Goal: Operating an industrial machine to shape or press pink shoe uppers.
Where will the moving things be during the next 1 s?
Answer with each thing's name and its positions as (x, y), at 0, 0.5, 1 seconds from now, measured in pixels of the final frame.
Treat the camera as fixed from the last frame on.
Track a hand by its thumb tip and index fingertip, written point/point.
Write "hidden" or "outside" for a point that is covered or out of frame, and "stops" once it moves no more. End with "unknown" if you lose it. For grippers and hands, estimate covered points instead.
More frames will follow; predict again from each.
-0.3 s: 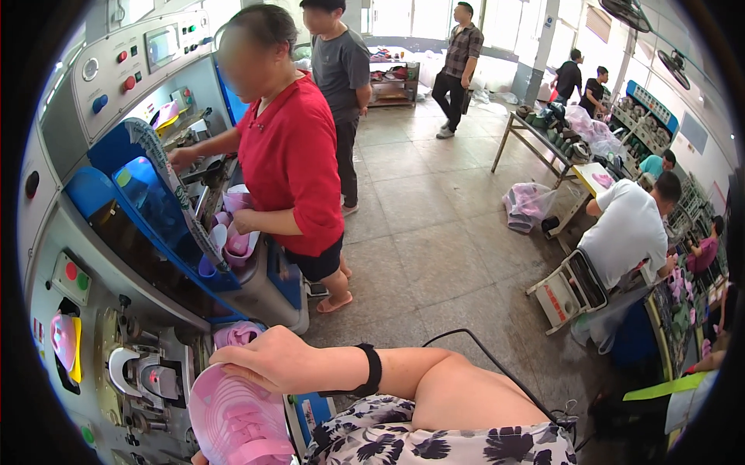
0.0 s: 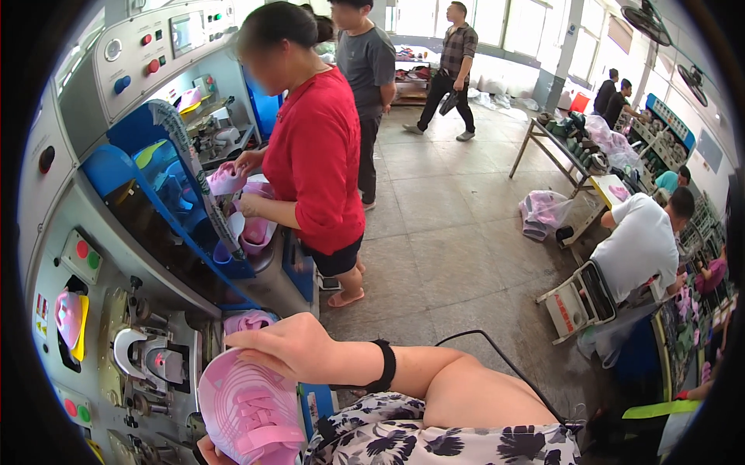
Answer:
pink shoe upper: (250, 407) (236, 415) (222, 397)
left hand: (253, 458)/(214, 433) (244, 461)/(213, 439) outside/(205, 443)
right hand: (248, 360)/(231, 337) (234, 366)/(210, 341) (223, 328)/(212, 322)

